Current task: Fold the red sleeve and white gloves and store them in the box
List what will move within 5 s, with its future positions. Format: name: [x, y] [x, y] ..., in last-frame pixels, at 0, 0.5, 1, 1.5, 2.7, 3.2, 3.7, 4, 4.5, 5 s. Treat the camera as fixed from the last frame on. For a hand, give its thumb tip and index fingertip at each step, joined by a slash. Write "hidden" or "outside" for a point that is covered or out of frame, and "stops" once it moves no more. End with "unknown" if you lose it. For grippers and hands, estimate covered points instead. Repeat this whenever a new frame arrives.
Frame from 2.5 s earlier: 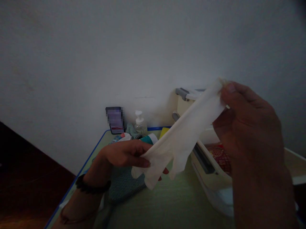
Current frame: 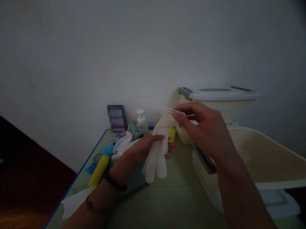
white rubber glove: [160, 141] [153, 140] [150, 138] [145, 135] [152, 140] [152, 144] [156, 170] [156, 173] [159, 170] [158, 170]
left hand: [165, 138]/[170, 137] [152, 128]/[161, 123] [146, 125]/[156, 119] [141, 126]/[150, 118] [147, 124]/[160, 122] [148, 128]/[160, 125] [155, 158]/[160, 154] [158, 165]/[157, 157] [162, 173]/[159, 160] [158, 168]/[159, 161]
right hand: [176, 114]/[173, 112] [158, 135]/[156, 135] [156, 137]/[154, 137] [152, 143]/[151, 144] [158, 134]/[159, 134] [155, 135]/[157, 132] [159, 159]/[161, 153] [159, 160]/[160, 154] [162, 159]/[162, 155] [161, 159]/[160, 159]

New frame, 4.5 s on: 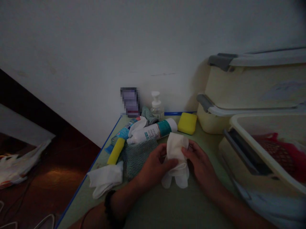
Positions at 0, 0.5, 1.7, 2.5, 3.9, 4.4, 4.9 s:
left hand: [181, 162]/[176, 148] [176, 156]/[176, 148] [178, 177]/[177, 155] [175, 155]/[173, 157] [168, 161]/[171, 159] [170, 157]/[170, 153] [174, 171]/[177, 170]
right hand: [181, 147]/[180, 142] [180, 147]/[178, 146] [180, 150]/[179, 143] [186, 157]/[186, 158] [185, 157]/[185, 161] [181, 157]/[182, 165] [186, 156]/[187, 156]

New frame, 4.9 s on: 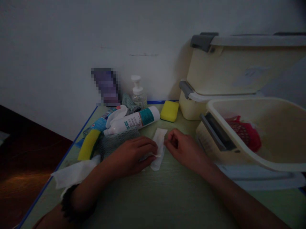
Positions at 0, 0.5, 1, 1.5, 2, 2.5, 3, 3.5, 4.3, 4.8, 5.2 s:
left hand: [155, 158]/[158, 156] [155, 161]/[159, 159] [152, 155]/[156, 157] [154, 165]/[154, 166] [150, 160]/[153, 164] [139, 165]/[153, 164] [144, 163]/[152, 167] [150, 161]/[155, 159] [148, 158]/[155, 158] [146, 166]/[154, 166] [151, 162]/[151, 165]
right hand: [167, 142]/[168, 143] [163, 141]/[162, 136] [163, 142]/[163, 137] [164, 142]/[158, 136] [161, 144]/[160, 132] stops

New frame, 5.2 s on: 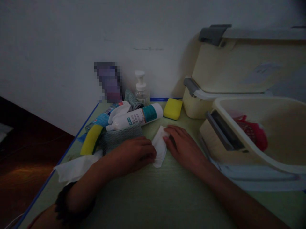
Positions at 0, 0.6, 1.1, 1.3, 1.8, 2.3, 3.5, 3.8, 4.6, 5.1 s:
left hand: [154, 159]/[154, 162] [145, 159]/[155, 161] [147, 157]/[151, 158] [147, 157]/[154, 155] [148, 154]/[152, 154] [148, 154]/[150, 155] [155, 156]/[160, 149] [156, 156]/[161, 151] [155, 154]/[152, 148] [153, 156]/[151, 148]
right hand: [166, 138]/[164, 130] [166, 135]/[166, 127] [166, 136]/[164, 128] [166, 136]/[164, 129] [165, 137]/[164, 129] [165, 137]/[164, 129] [163, 136]/[164, 129] [164, 135]/[163, 130] [166, 139]/[160, 131] [163, 157]/[148, 148]

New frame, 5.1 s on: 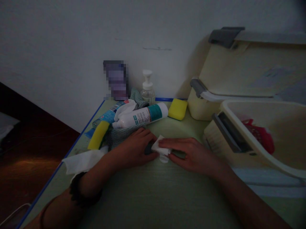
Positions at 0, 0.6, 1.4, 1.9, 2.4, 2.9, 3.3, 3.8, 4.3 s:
white rubber glove: [162, 148] [162, 150] [163, 149] [164, 147] [165, 140] [165, 133] [169, 135] stops
left hand: [157, 154]/[156, 146] [157, 151]/[157, 147] [155, 151]/[158, 144] [158, 151]/[159, 138] [165, 147]/[163, 149] [164, 140]/[162, 135] [161, 141]/[163, 132] [163, 143]/[163, 135] [163, 144]/[163, 134]
right hand: [167, 156]/[153, 146] [166, 158]/[155, 152] [168, 141]/[167, 138] [167, 143]/[170, 141] [172, 132]/[173, 132] [169, 132]/[170, 136] [172, 131]/[172, 136] [173, 129]/[172, 138] [173, 129]/[172, 139]

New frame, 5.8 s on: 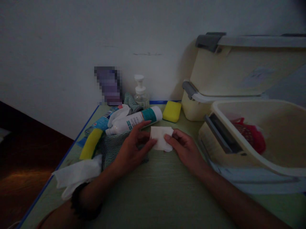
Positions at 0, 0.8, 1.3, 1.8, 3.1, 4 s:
white rubber glove: [161, 138] [158, 135] [157, 135] [159, 137] [160, 138] [243, 99]
left hand: [156, 142]/[152, 125] [154, 137]/[157, 132] [155, 137]/[155, 131] [155, 140]/[156, 136] [160, 149]/[151, 130] [241, 116]/[234, 89]
right hand: [164, 136]/[164, 140] [163, 137]/[161, 134] [162, 137]/[159, 134] [161, 139]/[161, 137] [162, 139]/[161, 139] [254, 104]/[237, 91]

